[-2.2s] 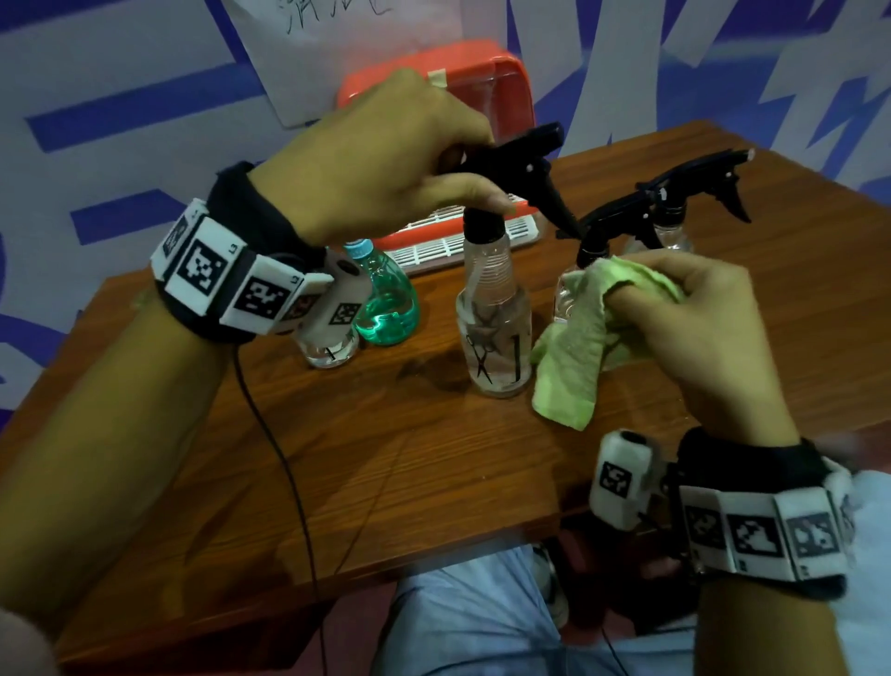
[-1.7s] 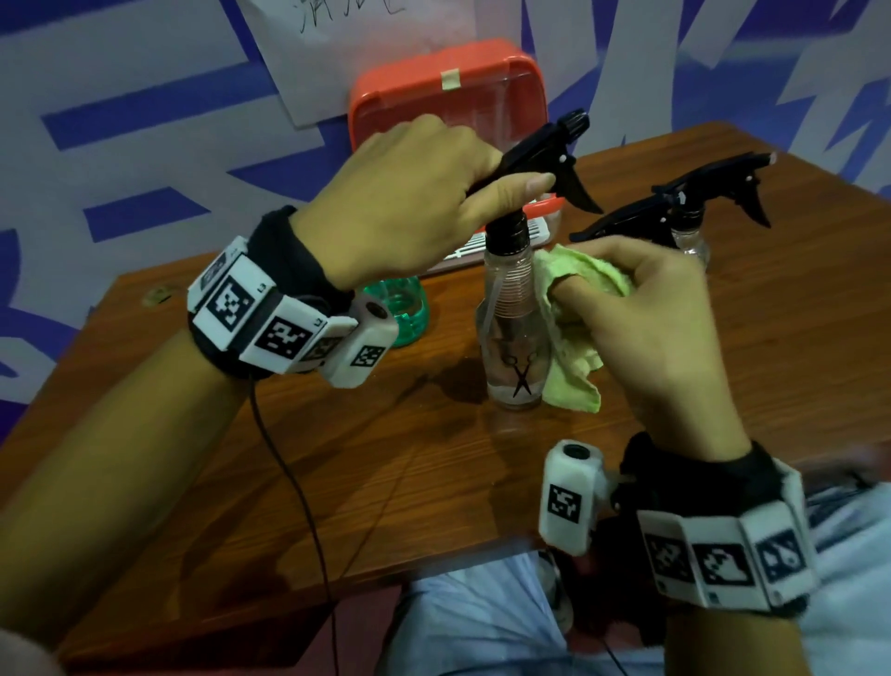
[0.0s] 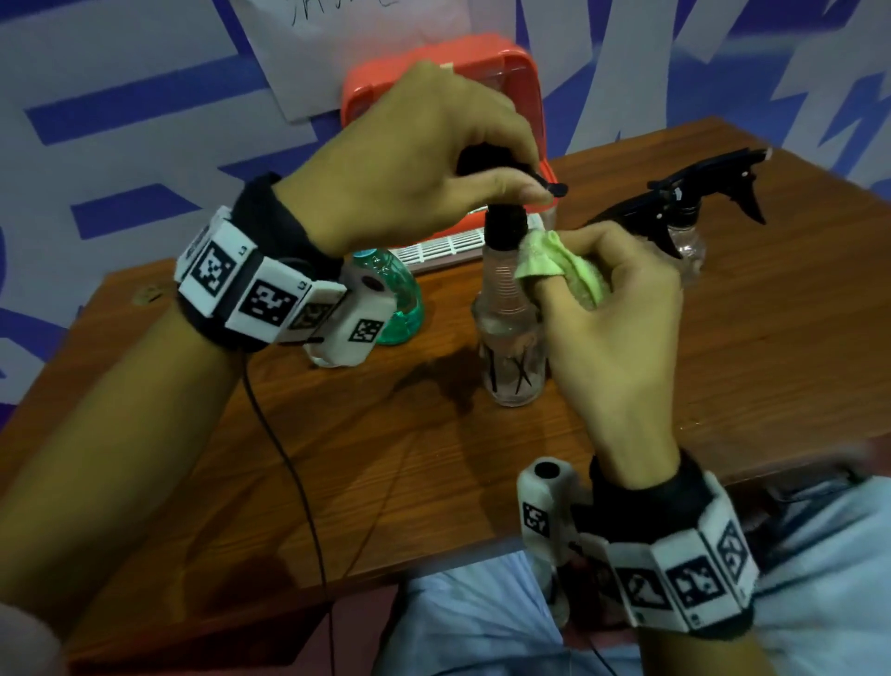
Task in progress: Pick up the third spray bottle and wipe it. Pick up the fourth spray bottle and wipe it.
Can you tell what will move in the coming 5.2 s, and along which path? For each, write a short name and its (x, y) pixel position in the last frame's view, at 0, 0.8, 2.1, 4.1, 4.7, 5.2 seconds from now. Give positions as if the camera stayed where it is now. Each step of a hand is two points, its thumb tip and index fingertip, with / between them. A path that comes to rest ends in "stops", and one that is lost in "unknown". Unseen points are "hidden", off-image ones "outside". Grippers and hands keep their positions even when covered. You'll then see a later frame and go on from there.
tall clear spray bottle with black trigger: (508, 286) (488, 273) (479, 284) (490, 245) stops
small round clear spray bottle with black trigger: (620, 237) (620, 237) (620, 237) (626, 273) (698, 170) (738, 170)
light green cloth: (557, 268) (532, 294) (538, 297) (810, 276) (773, 265) (759, 273)
left hand: (556, 168)/(531, 163) (512, 135)/(483, 145) (505, 148)/(465, 144) (644, 228)/(612, 207) (679, 84)/(674, 93) (706, 92)/(725, 80)
right hand: (536, 255)/(539, 258) (520, 299)/(527, 296) (532, 259)/(508, 236) outside/(792, 218) outside/(787, 196) (801, 160)/(737, 157)

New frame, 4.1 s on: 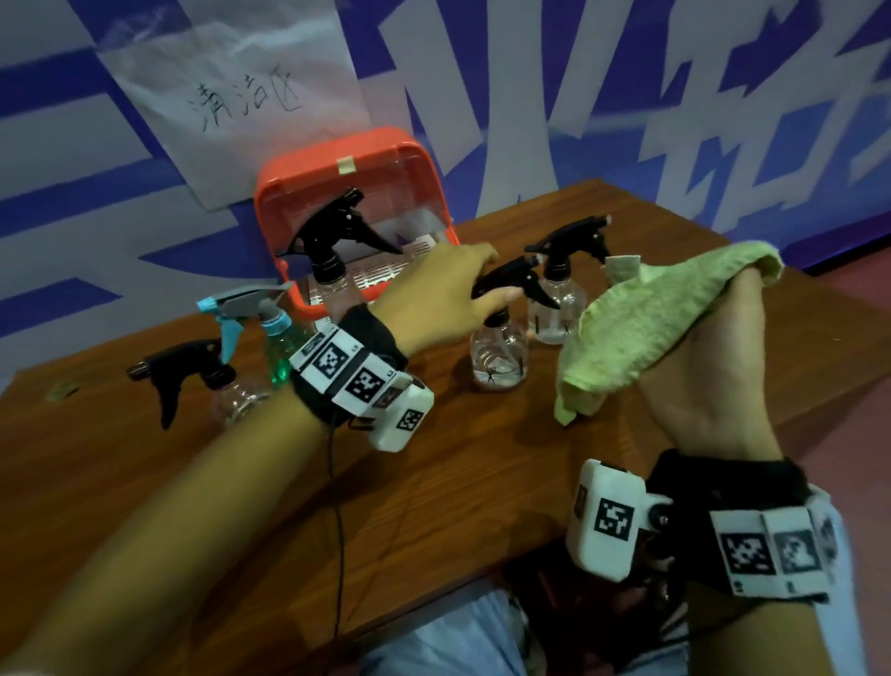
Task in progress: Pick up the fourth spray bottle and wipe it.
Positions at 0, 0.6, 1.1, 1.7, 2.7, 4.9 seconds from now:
small round clear spray bottle with black trigger: (497, 332) (488, 267) (475, 283) (441, 278) (455, 344) hidden
light green cloth: (647, 318) (617, 312) (571, 331) (527, 307) (547, 401) (520, 375)
left hand: (517, 288)/(493, 271) (490, 190)/(497, 192) (479, 210)/(503, 195) (452, 193)/(448, 202) (455, 275)/(462, 272) unknown
right hand: (720, 267)/(629, 271) (685, 256)/(618, 256) (583, 243)/(534, 245) (506, 291)/(495, 273) (500, 312)/(480, 304) (516, 320)/(509, 316)

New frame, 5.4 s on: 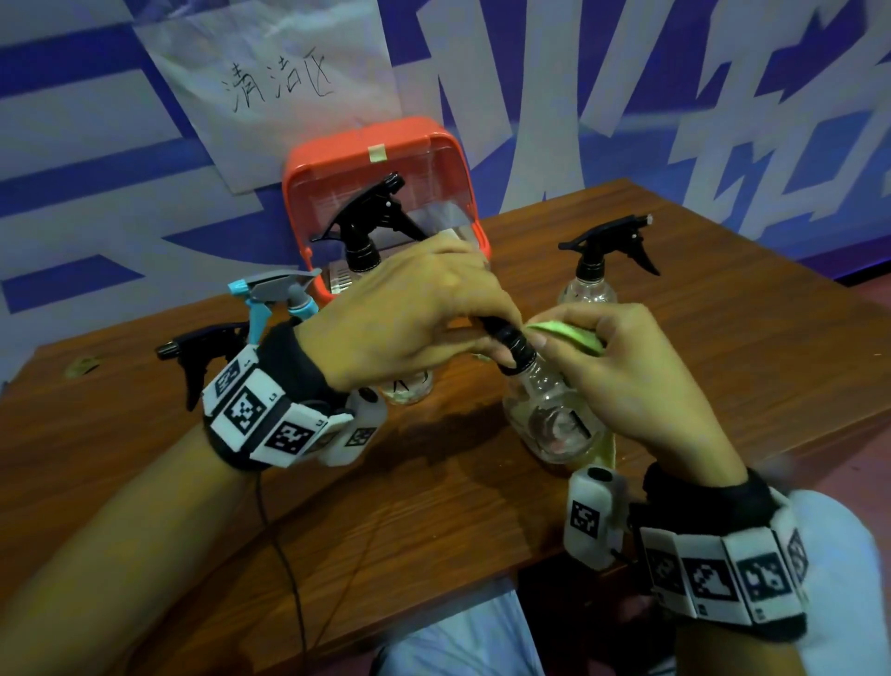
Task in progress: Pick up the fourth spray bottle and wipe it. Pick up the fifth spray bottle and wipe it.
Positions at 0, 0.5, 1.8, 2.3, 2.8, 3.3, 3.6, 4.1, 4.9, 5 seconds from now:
small round clear spray bottle with black trigger: hidden (514, 385) (468, 384) (467, 376) (464, 366) (467, 363) (464, 347) stops
round clear spray bottle with black trigger: (589, 286) (589, 286) (589, 286) (589, 286) (589, 286) (589, 286) (589, 286) (589, 286) (599, 263) (597, 247)
light green cloth: (561, 389) (566, 402) (530, 394) (525, 402) (516, 399) (506, 397) (525, 380) (660, 273) (669, 315) (660, 313)

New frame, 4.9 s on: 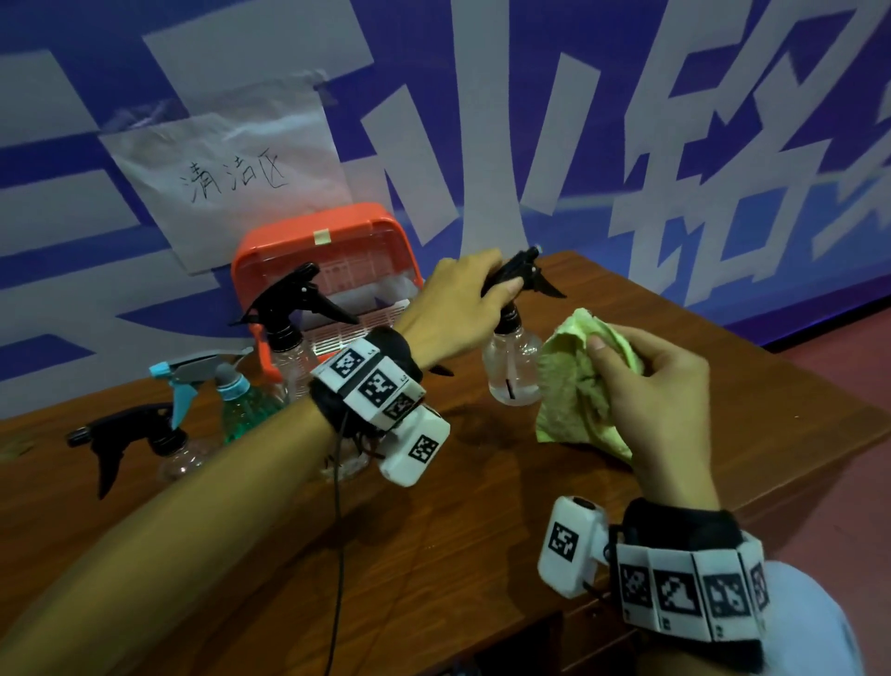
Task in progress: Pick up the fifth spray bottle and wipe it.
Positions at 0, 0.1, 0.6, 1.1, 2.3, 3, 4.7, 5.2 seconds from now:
round clear spray bottle with black trigger: (510, 339) (500, 326) (424, 353) (408, 355) (430, 386) (448, 451) (447, 434) (439, 400)
light green cloth: (578, 387) (566, 386) (481, 398) (456, 391) (503, 438) (529, 465) (516, 460) (517, 433)
left hand: (516, 281)/(498, 298) (503, 256)/(483, 278) (431, 262)/(418, 293) (412, 264)/(397, 297) (426, 301)/(429, 320) (461, 391)/(419, 411) (427, 383)/(428, 355) (437, 343)/(415, 348)
right hand: (597, 337)/(593, 323) (586, 333)/(582, 316) (467, 343)/(450, 336) (432, 351)/(424, 330) (489, 378)/(480, 359) (533, 392)/(533, 390) (485, 409)/(473, 391) (526, 391)/(518, 374)

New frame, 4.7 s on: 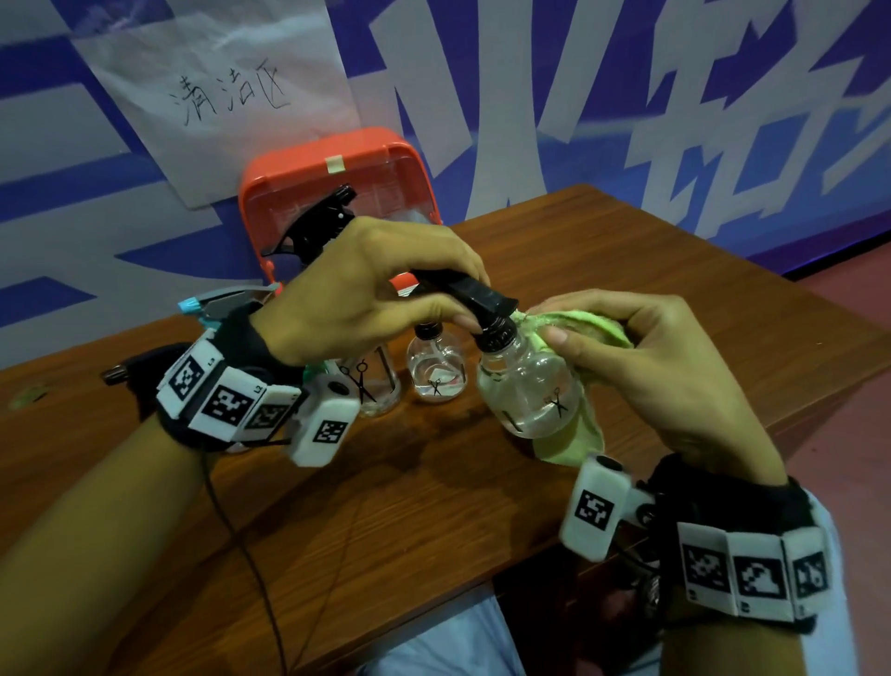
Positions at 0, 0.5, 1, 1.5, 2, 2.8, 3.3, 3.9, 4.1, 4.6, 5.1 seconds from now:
round clear spray bottle with black trigger: (510, 360) (498, 327) (498, 338) (507, 341) (506, 362) (499, 379) (503, 376) (499, 373) (504, 360) (499, 363) (490, 350)
light green cloth: (576, 383) (576, 358) (561, 375) (564, 389) (583, 377) (570, 397) (566, 401) (563, 407) (576, 399) (562, 397) (549, 397)
left hand: (492, 308)/(487, 281) (500, 267)/(471, 275) (521, 245)/(481, 278) (530, 247)/(480, 284) (531, 291)/(487, 317) (481, 343)/(517, 335) (492, 323)/(494, 309) (498, 326)/(465, 320) (505, 316)/(473, 316) (516, 298)/(480, 313) (487, 267)/(445, 301)
right hand: (544, 335)/(529, 318) (587, 316)/(578, 299) (533, 315)/(524, 303) (539, 332)/(539, 330) (589, 310)/(591, 306) (553, 341)/(554, 338) (524, 343)/(515, 343) (545, 387)/(527, 360) (577, 363)/(565, 344) (524, 338)/(524, 332) (516, 366)/(510, 343)

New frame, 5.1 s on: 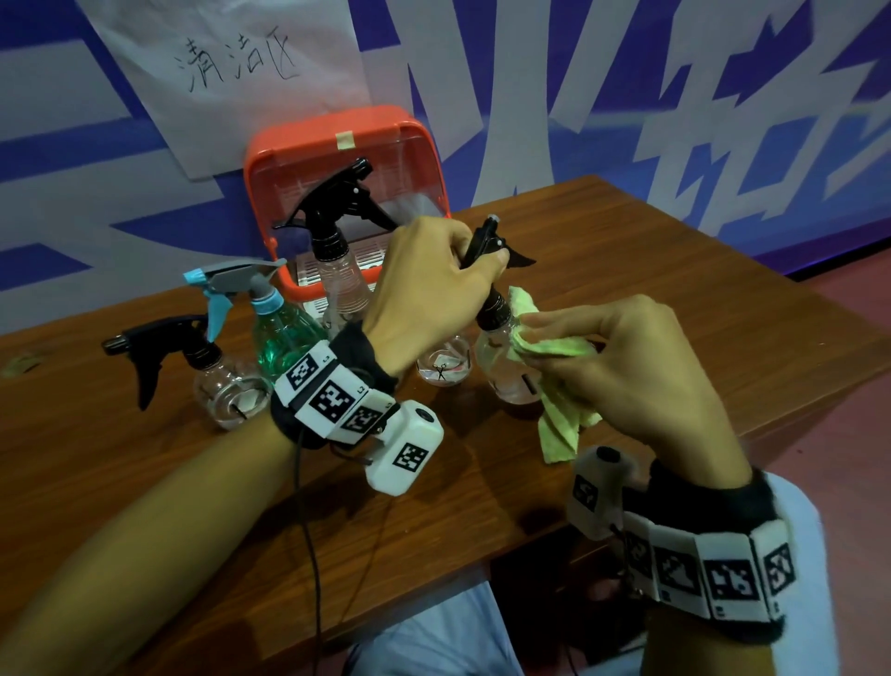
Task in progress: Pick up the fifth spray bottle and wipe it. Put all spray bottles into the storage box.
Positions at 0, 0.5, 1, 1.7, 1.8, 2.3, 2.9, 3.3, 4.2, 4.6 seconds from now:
round clear spray bottle with black trigger: (501, 334) (505, 330) (509, 340) (523, 340) (525, 349) (517, 339) (513, 354) (509, 356) (537, 313) (542, 309)
light green cloth: (560, 383) (587, 361) (567, 385) (573, 379) (580, 384) (576, 386) (561, 392) (556, 395) (661, 219) (607, 303)
left hand: (502, 250)/(458, 283) (516, 245)/(479, 274) (525, 254)/(483, 284) (541, 256)/(505, 287) (555, 263)/(518, 292) (551, 258)/(526, 278) (541, 276)/(534, 264) (491, 330)/(529, 303) (541, 275)/(541, 257) (539, 281)/(543, 259)
right hand: (527, 352)/(522, 328) (594, 305)/(592, 287) (537, 330)/(537, 325) (555, 314)/(558, 309) (558, 318)/(557, 309) (550, 331)/(552, 319) (542, 335)/(538, 329) (534, 340)/(529, 328) (715, 126)/(721, 112) (594, 262)/(583, 242)

